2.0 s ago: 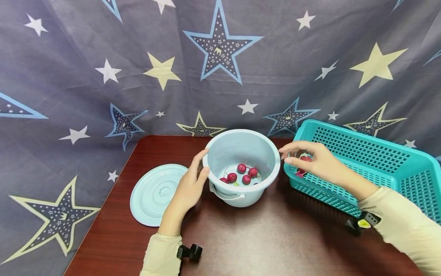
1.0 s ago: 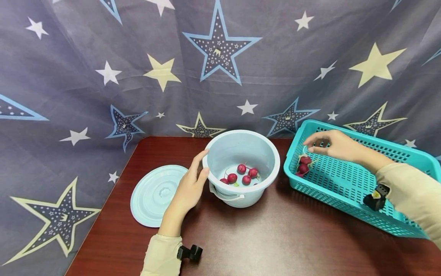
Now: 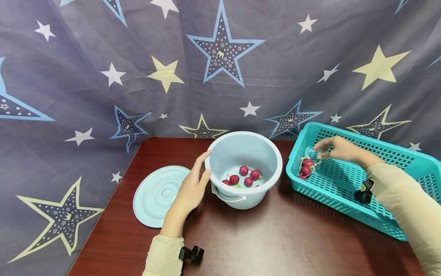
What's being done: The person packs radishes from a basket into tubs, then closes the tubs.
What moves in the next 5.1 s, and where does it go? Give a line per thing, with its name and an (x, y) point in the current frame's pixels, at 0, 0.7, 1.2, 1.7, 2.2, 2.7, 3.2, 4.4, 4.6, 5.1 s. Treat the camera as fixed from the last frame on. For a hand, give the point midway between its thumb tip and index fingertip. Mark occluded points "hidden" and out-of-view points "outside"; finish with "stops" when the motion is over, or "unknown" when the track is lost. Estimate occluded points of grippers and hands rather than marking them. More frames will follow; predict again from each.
red radish with long stems: (308, 163) (307, 163) (308, 163) (311, 159) (318, 151) (322, 146) (323, 146) (309, 148) (304, 151) (285, 158)
right hand: (309, 154) (301, 160) (303, 160) (305, 156) (310, 149) (316, 145) (317, 144) (302, 148) (298, 151) (280, 158)

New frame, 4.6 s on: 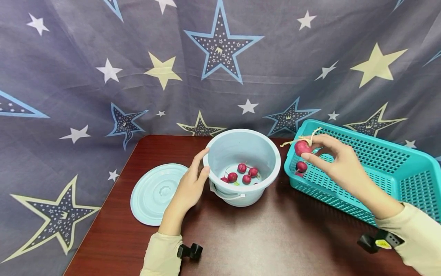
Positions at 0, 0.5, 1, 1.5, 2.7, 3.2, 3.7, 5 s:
red radish with long stems: (302, 148) (284, 156) (266, 163) (256, 168) (234, 181) stops
right hand: (297, 149) (279, 155) (261, 165) (253, 169) (248, 171) (259, 163) (274, 158) (307, 154)

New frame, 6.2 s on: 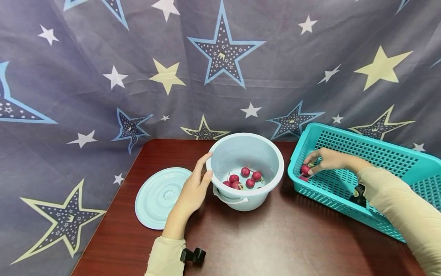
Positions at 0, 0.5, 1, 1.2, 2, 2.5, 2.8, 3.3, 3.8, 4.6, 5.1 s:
red radish with thin root: (306, 169) (306, 169) (308, 164) (310, 161) (314, 156) (315, 157) (315, 158) (309, 164) (290, 170) (263, 169) (257, 166)
right hand: (300, 168) (300, 171) (302, 166) (304, 162) (308, 156) (310, 157) (310, 158) (304, 165) (285, 172) (259, 171) (252, 167)

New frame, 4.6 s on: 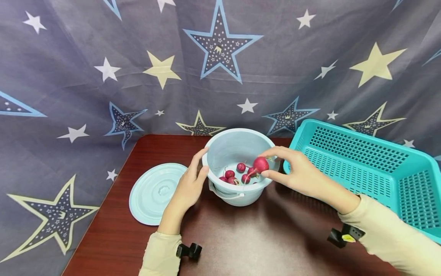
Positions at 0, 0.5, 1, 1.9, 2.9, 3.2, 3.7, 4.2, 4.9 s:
small red radish: (299, 174) (299, 174) (299, 174) (299, 174) (299, 174) (299, 174) (303, 173) (304, 168) (305, 162)
right hand: (255, 167) (248, 163) (255, 158) (285, 156) (296, 170) (298, 174) (299, 176) unknown

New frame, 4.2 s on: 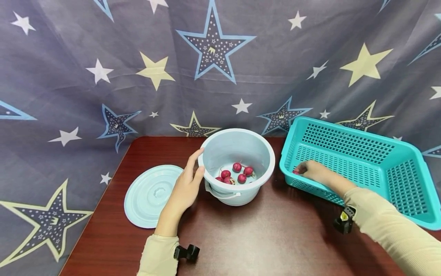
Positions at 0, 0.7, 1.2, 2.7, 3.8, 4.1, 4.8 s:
small red radish: (298, 167) (299, 160) (303, 155) (273, 156) (242, 183) stops
left hand: (200, 157) (200, 158) (200, 157) (200, 157) (197, 156) (190, 156) (152, 171)

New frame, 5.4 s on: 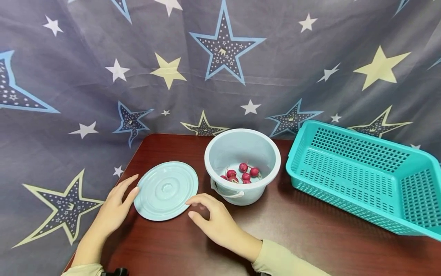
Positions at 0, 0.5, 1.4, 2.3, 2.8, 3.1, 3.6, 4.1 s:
round light blue lid: (166, 190) (166, 190) (165, 190) (150, 195) (138, 189) (167, 165) (225, 124) (243, 147)
left hand: (135, 181) (129, 190) (134, 188) (114, 184) (96, 174) (121, 154) (176, 125) (197, 142)
right hand: (184, 208) (186, 203) (187, 193) (183, 187) (179, 178) (207, 158) (263, 124) (276, 147)

